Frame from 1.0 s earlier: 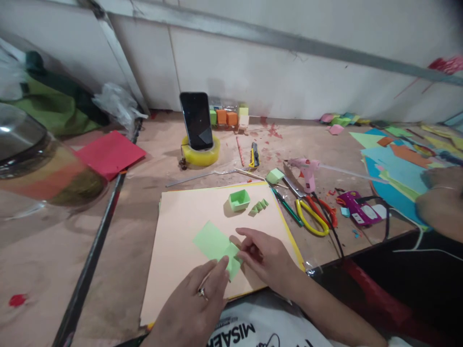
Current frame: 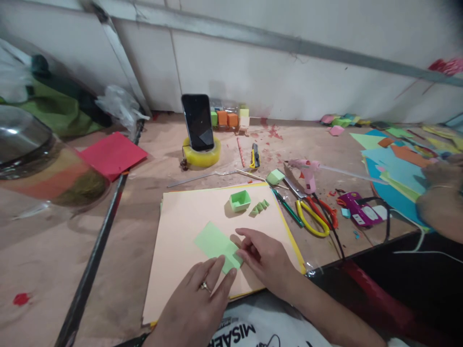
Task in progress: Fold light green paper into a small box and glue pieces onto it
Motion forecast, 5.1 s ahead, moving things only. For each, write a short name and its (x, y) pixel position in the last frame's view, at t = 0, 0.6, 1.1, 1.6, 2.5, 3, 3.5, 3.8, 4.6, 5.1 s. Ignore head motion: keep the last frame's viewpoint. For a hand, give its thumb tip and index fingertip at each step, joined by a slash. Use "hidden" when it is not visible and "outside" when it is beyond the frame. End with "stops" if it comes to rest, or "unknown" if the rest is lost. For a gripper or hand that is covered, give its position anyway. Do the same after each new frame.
light green paper strip: (218, 247) (218, 248) (219, 248) (227, 249) (231, 255) (240, 266) (239, 265) (239, 266) (240, 266) (234, 302)
green craft knife: (289, 208) (289, 208) (289, 208) (288, 206) (282, 254) (281, 273) (280, 285) (279, 287) (268, 316) (310, 230)
left hand: (215, 286)/(232, 271) (220, 286)/(235, 274) (224, 294)/(236, 278) (225, 258)/(225, 242) (229, 258)/(229, 274) (227, 268)/(247, 247) (233, 275)/(246, 250) (230, 275)/(245, 250) (237, 282)/(244, 250) (207, 314)/(242, 281)
right hand: (243, 249)/(235, 234) (251, 251)/(243, 227) (269, 260)/(256, 268) (296, 213)/(294, 216) (303, 257)/(296, 262) (305, 278)/(294, 276) (303, 294)/(291, 289) (301, 297)/(290, 293) (301, 320)/(288, 320) (324, 241)/(319, 226)

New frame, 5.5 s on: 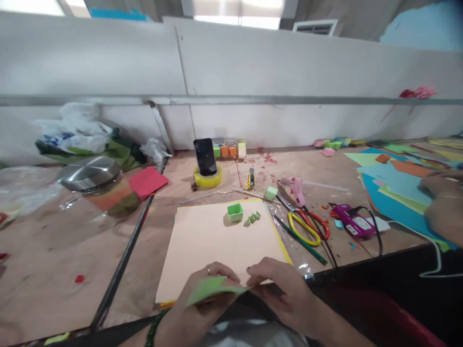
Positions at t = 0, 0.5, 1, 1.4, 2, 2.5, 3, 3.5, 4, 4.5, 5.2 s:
light green paper strip: (216, 287) (236, 268) (227, 266) (226, 262) (225, 260) (226, 259) (229, 261) (231, 267) (229, 266) stops
left hand: (236, 285)/(245, 295) (218, 283)/(225, 266) (212, 276)/(210, 290) (208, 260)/(202, 276) (208, 252)/(202, 273) (210, 271)/(227, 266) (212, 278)/(217, 272) (212, 271)/(219, 277) (210, 267)/(209, 284) (209, 265)/(208, 280) (207, 285)/(228, 271)
right hand: (257, 285)/(246, 275) (257, 275)/(246, 273) (243, 269)/(239, 274) (241, 253)/(246, 263) (240, 249)/(245, 261) (237, 263)/(232, 268) (253, 262)/(242, 257) (251, 263)/(244, 273) (251, 262)/(251, 271) (250, 260)/(253, 271) (254, 254)/(254, 263)

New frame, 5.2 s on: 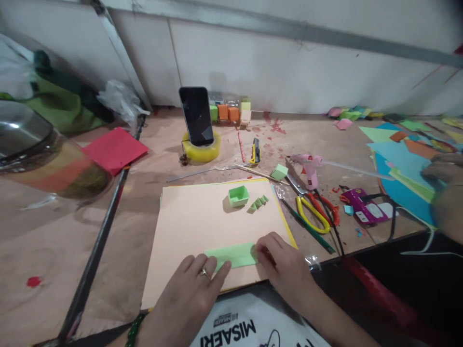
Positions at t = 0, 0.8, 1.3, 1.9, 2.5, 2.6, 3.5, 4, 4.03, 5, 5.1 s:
light green paper strip: (231, 255) (231, 257) (229, 259) (260, 304) (226, 253) (226, 256) (236, 256) stops
left hand: (204, 279)/(229, 264) (205, 286)/(222, 272) (196, 281)/(206, 280) (223, 279)/(249, 283) (222, 268)/(230, 255) (217, 264)/(229, 251) (212, 257)/(216, 270) (211, 255)/(212, 268) (211, 255)/(212, 268) (211, 269)/(232, 262) (205, 273)/(228, 263)
right hand: (261, 247)/(260, 256) (259, 271)/(246, 269) (265, 268)/(253, 272) (267, 284)/(254, 278) (235, 261)/(231, 266) (241, 259)/(232, 263) (261, 257)/(256, 264) (261, 256)/(262, 266) (261, 256)/(262, 266) (257, 263)/(247, 269) (262, 264)/(251, 270)

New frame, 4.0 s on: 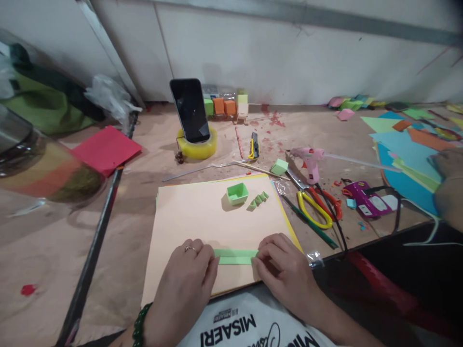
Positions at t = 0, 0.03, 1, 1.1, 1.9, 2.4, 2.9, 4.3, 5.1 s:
light green paper strip: (236, 256) (236, 256) (238, 257) (238, 256) (236, 258) (233, 253) (234, 253) (206, 191) (236, 161)
left hand: (210, 256)/(212, 269) (210, 256)/(212, 269) (211, 270)/(232, 261) (205, 275)/(228, 263) (217, 257)/(215, 272) (212, 247)/(215, 255) (217, 246)/(214, 258) (216, 187)/(225, 194) (216, 201)/(225, 195)
right hand: (261, 254)/(262, 265) (261, 254)/(263, 265) (258, 262)/(248, 269) (263, 263)/(252, 270) (251, 262)/(250, 265) (256, 249)/(253, 249) (257, 249)/(253, 254) (198, 163)/(217, 169) (210, 152)/(236, 167)

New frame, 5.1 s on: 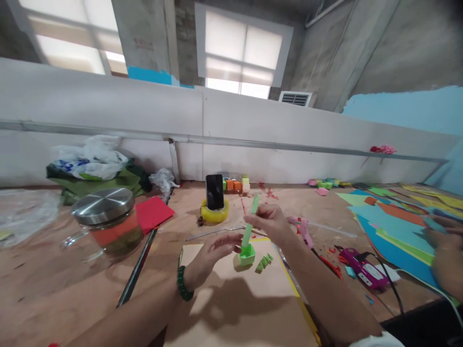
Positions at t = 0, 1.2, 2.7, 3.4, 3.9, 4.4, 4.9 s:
light green paper strip: (250, 223) (235, 237) (235, 238) (234, 236) (234, 238) (239, 242) (239, 245)
left hand: (241, 246)/(243, 247) (238, 246)/(239, 247) (237, 250)/(237, 248) (239, 242)/(231, 252) (240, 246)/(234, 255) (245, 247)/(241, 258) (245, 251)/(241, 262)
right hand: (238, 217)/(250, 227) (233, 244)/(238, 251) (235, 247)/(241, 254) (234, 250)/(239, 256) (234, 251)/(242, 262) (239, 246)/(242, 249) (238, 247)/(244, 254)

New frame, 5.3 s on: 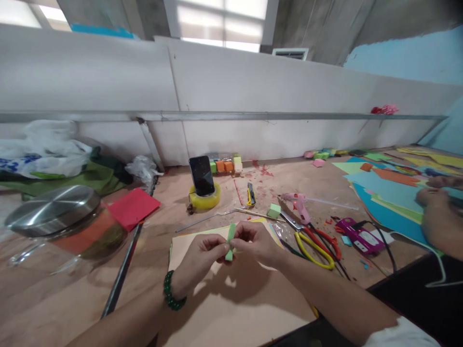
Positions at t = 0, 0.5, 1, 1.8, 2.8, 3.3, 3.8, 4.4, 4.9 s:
light green paper strip: (231, 239) (230, 247) (232, 238) (223, 232) (226, 233) (222, 232) (223, 233) (222, 233) (231, 240)
left hand: (235, 246)/(231, 259) (232, 245)/(229, 256) (238, 244)/(235, 252) (226, 233)/(225, 246) (229, 241)/(229, 248) (227, 234)/(223, 250) (227, 234)/(220, 252) (229, 234)/(224, 251) (239, 245)/(235, 258)
right hand: (227, 243)/(235, 244) (239, 247)/(228, 250) (236, 234)/(240, 244) (227, 250)/(228, 239) (223, 244)/(233, 247) (221, 248)/(232, 243) (222, 244)/(232, 252) (222, 248)/(230, 253) (230, 240)/(236, 243)

